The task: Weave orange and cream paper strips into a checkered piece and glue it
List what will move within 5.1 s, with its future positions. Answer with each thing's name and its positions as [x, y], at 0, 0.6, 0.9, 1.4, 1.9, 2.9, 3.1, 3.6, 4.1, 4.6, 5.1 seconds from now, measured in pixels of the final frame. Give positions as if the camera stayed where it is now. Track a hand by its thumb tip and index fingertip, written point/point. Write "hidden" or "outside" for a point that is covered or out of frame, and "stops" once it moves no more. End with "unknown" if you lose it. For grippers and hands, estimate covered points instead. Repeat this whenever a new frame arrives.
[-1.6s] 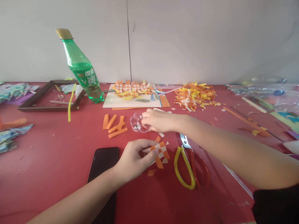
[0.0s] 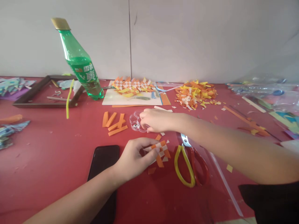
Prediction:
woven orange and cream checkered piece: [159, 152] [160, 152] [159, 152] [159, 151] [159, 152] [157, 149] [156, 148] [156, 145] stops
left hand: [161, 148]/[163, 147] [161, 149]/[163, 148] [161, 149]/[163, 148] [161, 148]/[163, 147] [161, 149]/[162, 147] [159, 146]/[158, 147] [158, 144]/[157, 147] [158, 141]/[155, 144] [157, 140]/[156, 143] [158, 142]/[159, 144] [158, 143]/[159, 144]
right hand: [150, 129]/[150, 131] [149, 130]/[147, 131] [151, 130]/[148, 133] [151, 130]/[148, 133] [151, 131]/[150, 134] [163, 126]/[164, 131] [172, 128]/[170, 132] [206, 130]/[201, 127] [166, 125]/[167, 130] [166, 138]/[164, 142] [163, 139]/[163, 142]

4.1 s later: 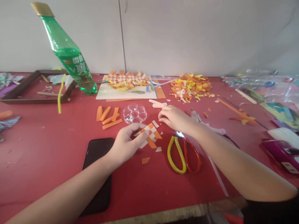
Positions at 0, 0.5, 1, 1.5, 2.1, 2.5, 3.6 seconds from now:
left hand: [149, 130]/[149, 134] [150, 133]/[152, 135] [150, 133]/[152, 135] [150, 134]/[152, 135] [150, 135]/[152, 136] stops
right hand: [161, 118]/[162, 123] [157, 128]/[156, 131] [156, 129]/[155, 132] [155, 130]/[154, 131] [154, 132]/[155, 132] [155, 133]/[157, 134] [155, 133]/[157, 136]

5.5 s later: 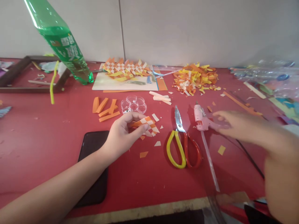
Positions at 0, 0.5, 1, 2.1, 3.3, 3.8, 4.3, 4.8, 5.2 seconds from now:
pink hot glue gun: [204, 121] hidden hidden [181, 141] [199, 113] [196, 117] stops
left hand: [149, 125]/[144, 122] [145, 126]/[139, 127] [142, 116]/[138, 119] [147, 123]/[142, 126] [146, 122]/[143, 124] [145, 122]/[142, 125] [148, 124]/[144, 126] stops

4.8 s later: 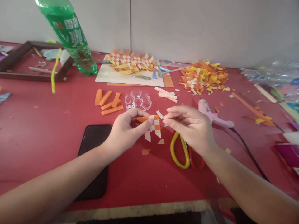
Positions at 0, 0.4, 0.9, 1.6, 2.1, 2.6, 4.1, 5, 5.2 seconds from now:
woven orange and cream checkered piece: [152, 124] [153, 125] [155, 128] [156, 132] [156, 133] [158, 129] [159, 130] [157, 129] [156, 123]
small googly eye: [164, 120] [165, 121] [161, 121] [164, 123] [164, 124] [165, 123] hidden hidden [158, 114]
left hand: [155, 120]/[149, 122] [155, 120]/[149, 122] [157, 124]/[157, 123] [160, 127]/[161, 126] [160, 127]/[160, 127] [158, 126]/[160, 127] [153, 131]/[159, 128] [160, 132]/[160, 132] [155, 119]/[154, 120]
right hand: [165, 121]/[168, 115] [167, 121]/[167, 120] [165, 127]/[159, 125] [167, 126]/[162, 123] [164, 128]/[163, 123] [165, 129]/[164, 122] [164, 132]/[164, 130] [163, 130]/[162, 128] [164, 123]/[164, 116]

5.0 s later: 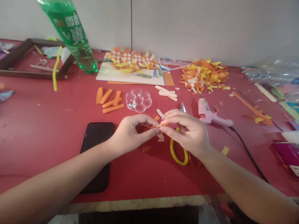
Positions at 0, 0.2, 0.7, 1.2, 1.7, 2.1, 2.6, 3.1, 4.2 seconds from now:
woven orange and cream checkered piece: [157, 127] [156, 121] [84, 118] [76, 118] [66, 119] stops
bunch of orange and cream paper offcuts: [155, 140] [155, 140] [155, 140] [151, 134] [150, 136] [152, 139] [179, 103] [204, 71] hidden
left hand: [160, 130]/[160, 130] [156, 117]/[154, 119] [83, 112]/[85, 110] [87, 115]/[91, 106] [145, 139]/[149, 132] [143, 133]/[145, 127] [138, 118]/[138, 116] [128, 107]/[129, 107] [111, 103]/[115, 101]
right hand: [163, 128]/[162, 126] [164, 121]/[164, 114] [169, 119]/[158, 112] [171, 133]/[157, 125] [160, 144]/[151, 138] [149, 152]/[149, 126] [153, 142]/[146, 149] [198, 71]/[195, 70] [154, 146]/[155, 146]

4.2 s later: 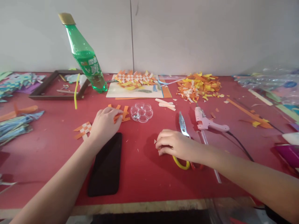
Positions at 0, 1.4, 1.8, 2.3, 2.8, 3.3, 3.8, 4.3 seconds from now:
folded orange paper strips: [124, 113] [128, 114] [123, 107] [140, 113] stops
folded cream paper strip: [165, 103] [165, 103] [165, 103] [164, 102] [171, 96] [166, 105] [160, 115] [153, 126]
folded cream paper strip: [167, 106] [167, 106] [167, 106] [167, 106] [167, 106] [168, 100] [169, 95] [163, 118]
left hand: [119, 116]/[122, 114] [119, 118]/[122, 118] [117, 114]/[119, 112] [133, 119]/[131, 116] stops
right hand: [157, 152]/[158, 152] [172, 112]/[172, 113] [191, 88]/[190, 85] [161, 102]/[161, 103] [176, 97]/[170, 94] [169, 104]/[168, 107] [169, 98]/[172, 104] [168, 107]/[169, 109]

